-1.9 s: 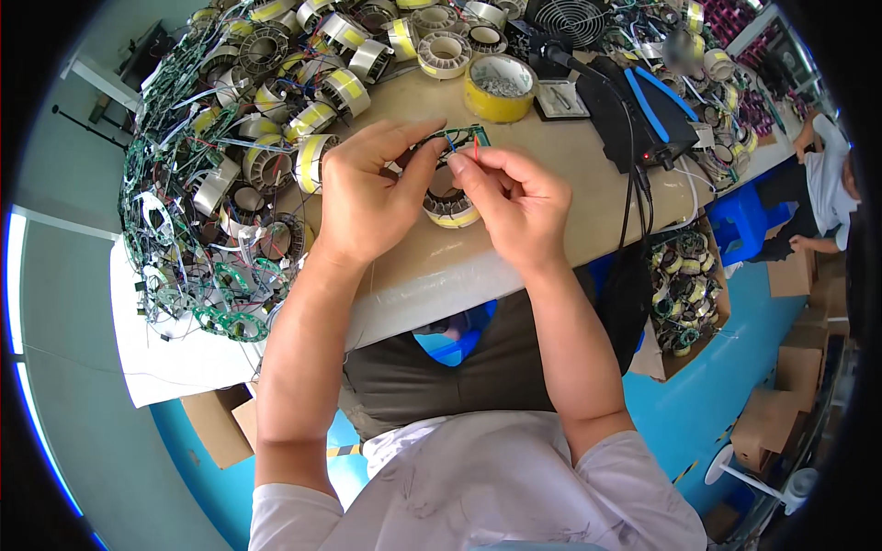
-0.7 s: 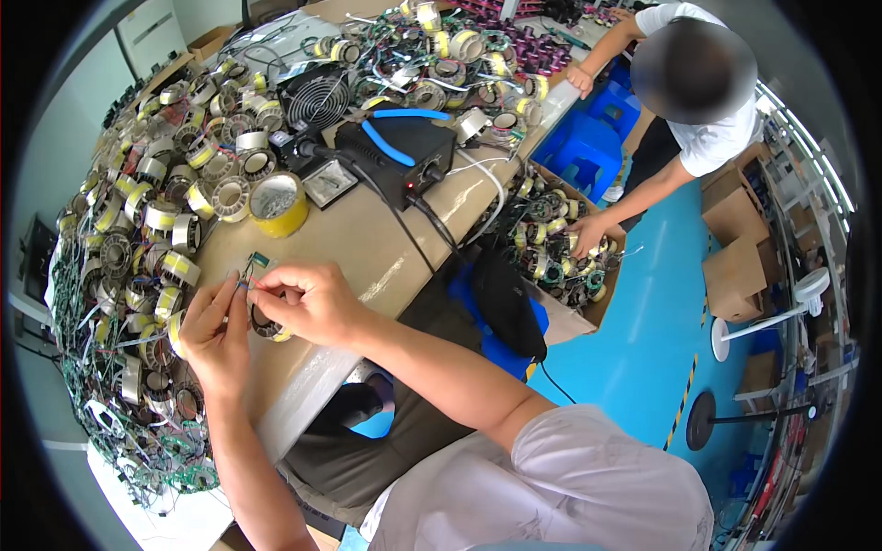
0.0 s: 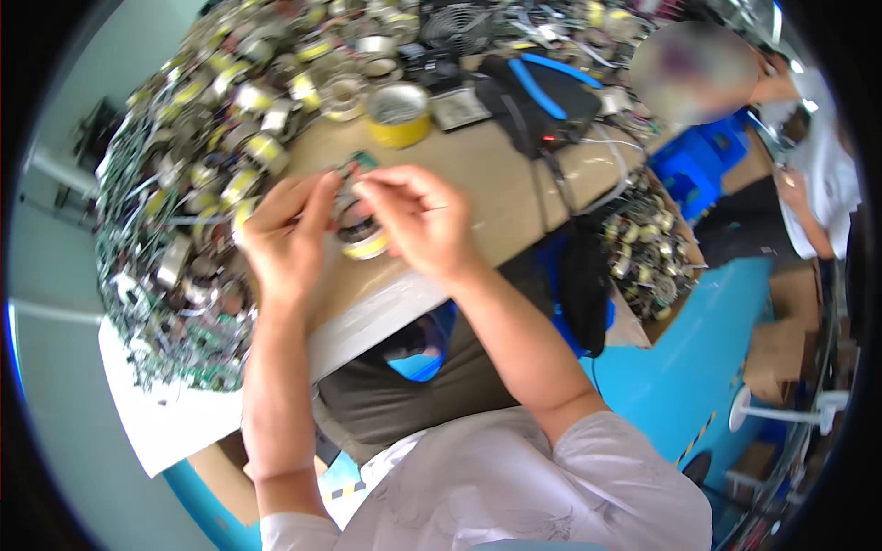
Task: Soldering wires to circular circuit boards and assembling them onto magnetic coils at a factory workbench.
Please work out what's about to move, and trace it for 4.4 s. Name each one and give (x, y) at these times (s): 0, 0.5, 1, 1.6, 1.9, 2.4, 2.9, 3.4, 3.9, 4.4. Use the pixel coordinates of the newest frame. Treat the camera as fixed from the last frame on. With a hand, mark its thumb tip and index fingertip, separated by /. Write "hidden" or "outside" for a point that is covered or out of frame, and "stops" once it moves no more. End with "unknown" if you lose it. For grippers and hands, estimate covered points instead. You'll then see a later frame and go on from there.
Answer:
green ring circuit board with wires: (354, 168) (356, 164) (360, 164) (349, 161) (349, 162) (356, 164) (367, 182) (353, 169) (351, 170) (345, 171)
left hand: (332, 182)/(333, 174) (336, 182)/(337, 174) (339, 183)/(338, 174) (340, 189)/(337, 174) (346, 192)/(343, 176) (357, 203)/(359, 182) (357, 221)/(366, 202) (350, 206)/(352, 189) (351, 204)/(355, 188) (346, 196)/(310, 141)
right hand: (365, 191)/(363, 182) (367, 185)/(367, 168) (368, 183)/(371, 173) (368, 185)/(374, 179) (372, 182)/(376, 177) (379, 188)/(384, 184) (365, 272)/(419, 149) (348, 245)/(392, 124) (374, 171)/(368, 144) (376, 176)/(371, 148)

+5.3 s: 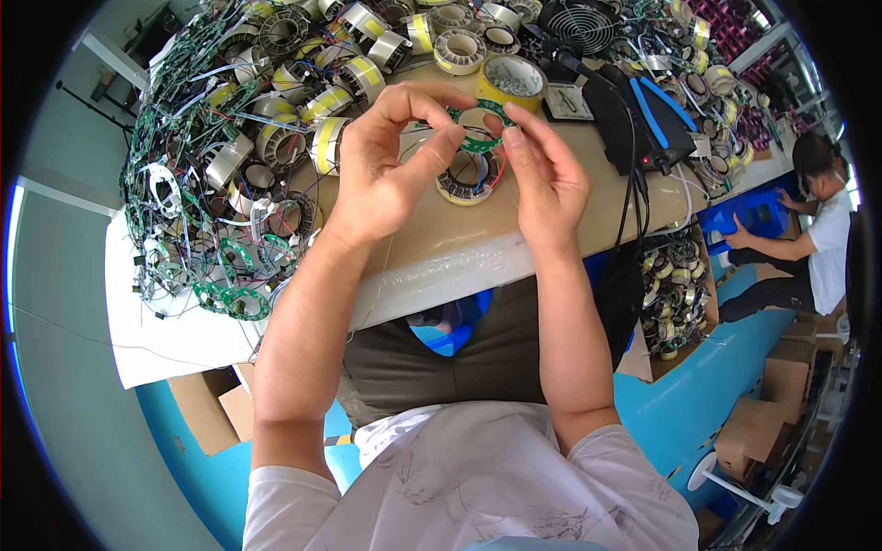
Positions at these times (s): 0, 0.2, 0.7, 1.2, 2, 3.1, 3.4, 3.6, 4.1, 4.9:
black-handled soldering iron: (580, 69) (580, 69) (587, 75) (641, 131) (581, 225) (579, 225) (580, 227) (580, 226) (577, 156) (567, 135)
thin silver solder wire: (390, 248) (393, 253) (392, 248) (395, 249) (395, 248) (395, 248) (395, 249) (395, 248) (393, 251) (412, 238)
left hand: (450, 133)/(448, 130) (463, 141)/(459, 137) (455, 138)/(451, 136) (451, 143)/(445, 142) (441, 155)/(439, 150) (443, 160)/(440, 155) (445, 158)/(441, 156) (445, 158)/(443, 154) (448, 160)/(441, 152) (456, 150)/(448, 147)
right hand: (506, 137)/(509, 107) (507, 137)/(509, 106) (584, 66)/(566, 72) (669, 142)/(651, 120) (616, 232)/(595, 210) (609, 228)/(594, 215) (608, 231)/(593, 219) (609, 231)/(594, 218) (547, 187)/(551, 155) (544, 158)/(565, 110)

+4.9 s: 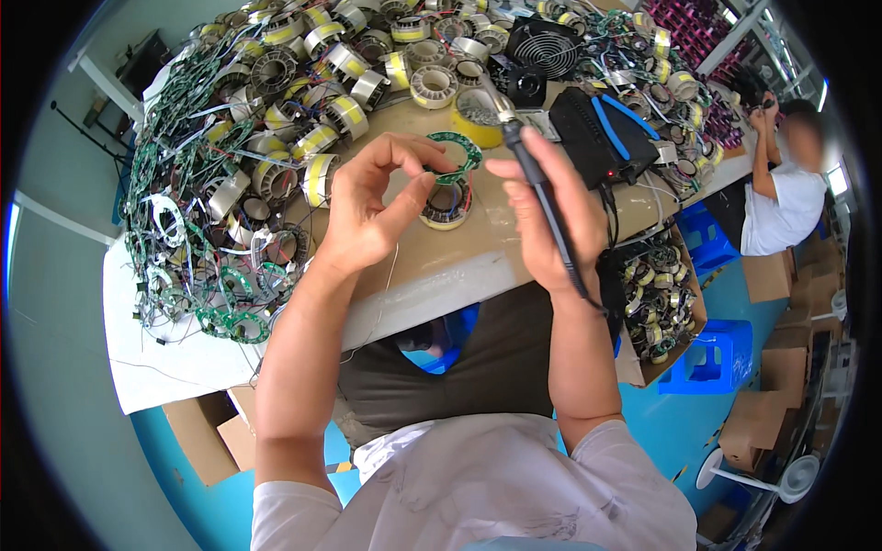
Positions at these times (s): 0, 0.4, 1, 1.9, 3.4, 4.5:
black-handled soldering iron: (525, 158) (580, 211) (563, 217) (555, 215) (575, 218) (542, 103)
right hand: (507, 182)/(522, 137) (607, 221)/(585, 194) (587, 221)/(567, 195) (564, 217)/(556, 199) (592, 220)/(579, 200) (485, 181)/(480, 161)

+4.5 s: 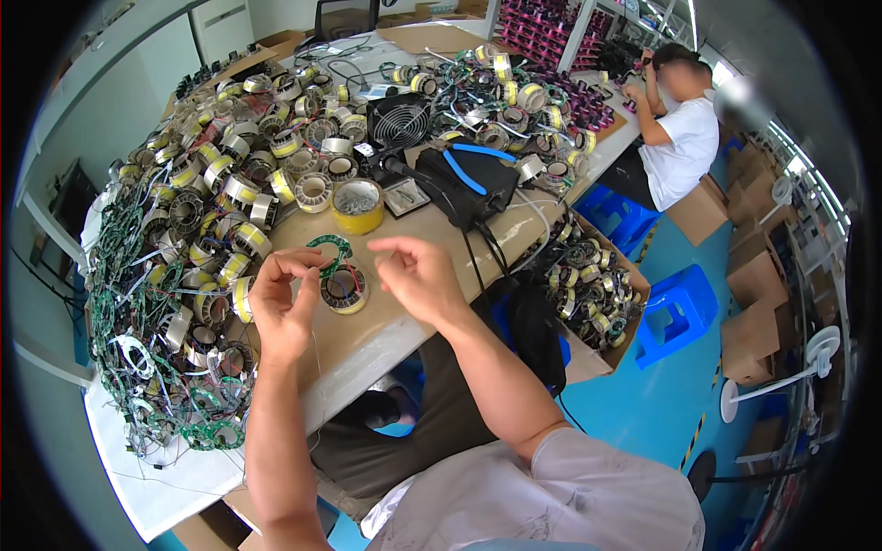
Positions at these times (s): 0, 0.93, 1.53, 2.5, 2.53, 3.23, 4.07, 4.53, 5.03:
green ring circuit board with wires: (328, 255) outside hidden hidden hidden hidden hidden hidden hidden
magnetic coil with yellow tape: (343, 289) (535, 29) hidden hidden hidden hidden hidden hidden hidden
magnetic coil with yellow tape: (313, 191) (313, 191) (313, 191) (331, 223) (328, 245) (355, 268) (354, 267) (338, 273) (352, 263)
green ring circuit board with wires: hidden hidden hidden hidden hidden (222, 445) (219, 434) (206, 424) (135, 412)
thin silver solder wire: (316, 347) (313, 353) hidden (316, 384) (315, 387) hidden hidden hidden hidden
left hand: (314, 274)/(308, 275) (291, 261)/(289, 269) (342, 266)/(337, 275) (260, 268)/(260, 255) (251, 274)/(253, 260) (361, 318)/(381, 306) (237, 437)/(205, 431) (210, 440)/(184, 429) (131, 394)/(116, 391)
right hand: (375, 259)/(368, 244) (533, 8)/(544, 17) (366, 168)/(366, 168) (358, 193)/(361, 222) (358, 214)/(362, 243) (374, 242)/(377, 241) (347, 283)/(355, 228) (331, 297)/(346, 242) (339, 289)/(356, 236)

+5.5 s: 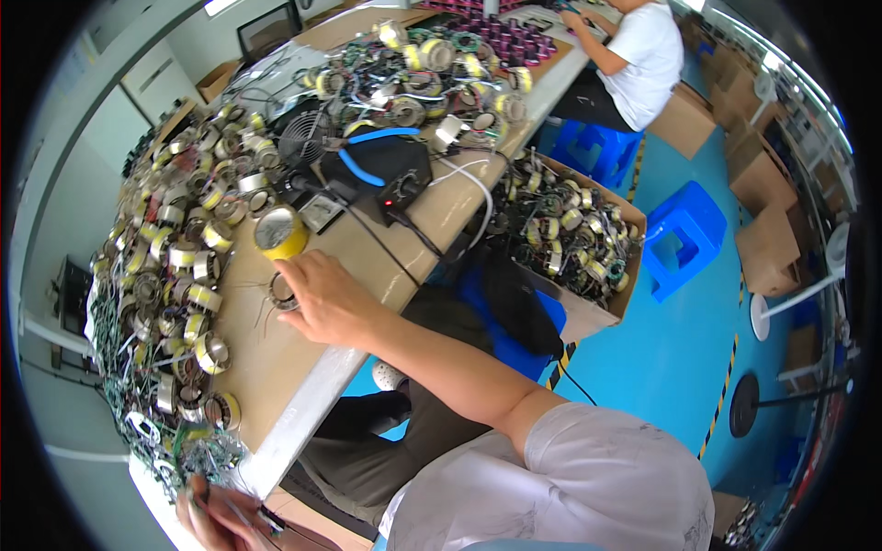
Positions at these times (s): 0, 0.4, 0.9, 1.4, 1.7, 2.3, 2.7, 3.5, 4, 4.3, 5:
magnetic coil with yellow tape: (285, 291) (310, 286) (304, 283) (304, 283) (304, 283) (304, 283) (304, 283) (304, 283) (315, 288) (339, 293) (324, 296)
green ring circuit board with wires: (204, 493) (229, 307) (249, 326) (282, 331) (288, 353) (297, 346) (300, 335) (284, 326) (220, 305) (239, 292) (259, 288)
thin silver solder wire: hidden (256, 406) (260, 411) (278, 416) (280, 424) (278, 409) (278, 409) (273, 412) (262, 407) hidden hidden
left hand: (209, 483)/(191, 464) (222, 325)/(213, 289) (227, 351)/(257, 309) (292, 346)/(287, 332) (293, 354)/(288, 336) (295, 328)/(298, 312) (304, 348)/(286, 316) (284, 332)/(280, 316) (220, 304)/(220, 296) (246, 294)/(240, 285) (261, 296)/(252, 290)
right hand: (298, 312)/(295, 257) (314, 305)/(306, 254) (302, 300)/(292, 255) (295, 331)/(290, 314) (302, 343)/(302, 330) (312, 349)/(306, 319) (310, 341)/(306, 316) (318, 302)/(317, 281) (307, 312)/(299, 253) (350, 304)/(309, 283) (324, 337)/(274, 296)

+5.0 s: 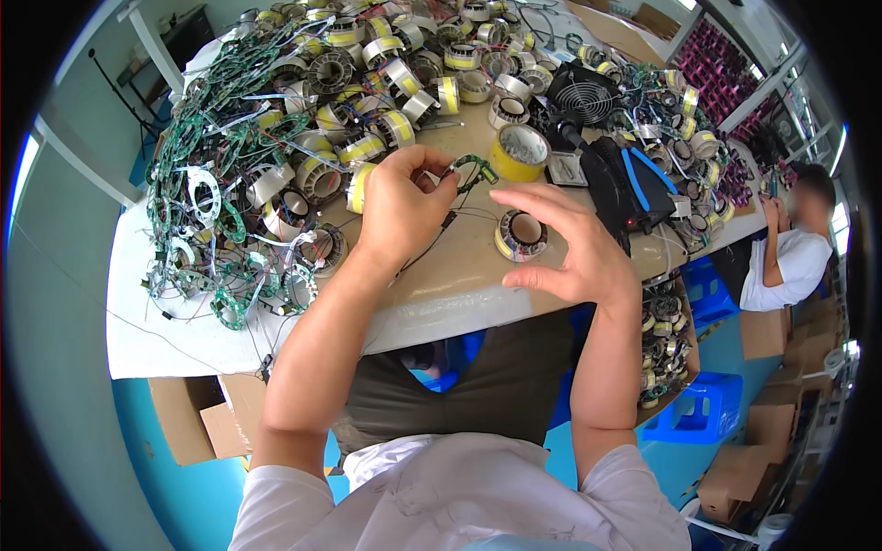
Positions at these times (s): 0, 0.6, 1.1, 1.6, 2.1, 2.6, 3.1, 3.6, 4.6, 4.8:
green ring circuit board with wires: (469, 174) (473, 173) (479, 182) (481, 182) (485, 179) (492, 176) (502, 184) (502, 180) (466, 187) (468, 186)
left hand: (453, 180)/(444, 165) (455, 182)/(453, 157) (460, 195)/(466, 170) (459, 195)/(465, 171) (461, 200)/(471, 174) (471, 192)/(476, 167) (486, 203)/(491, 180) (486, 201)/(490, 178) (445, 201)/(462, 181) (441, 201)/(458, 183)
right hand: (511, 274)/(501, 199) (470, 218)/(474, 202) (482, 200)/(482, 187) (475, 199)/(478, 187) (477, 197)/(483, 186) (485, 196)/(488, 181) (509, 193)/(513, 191) (506, 191)/(508, 188) (459, 205)/(468, 200) (458, 207)/(466, 207)

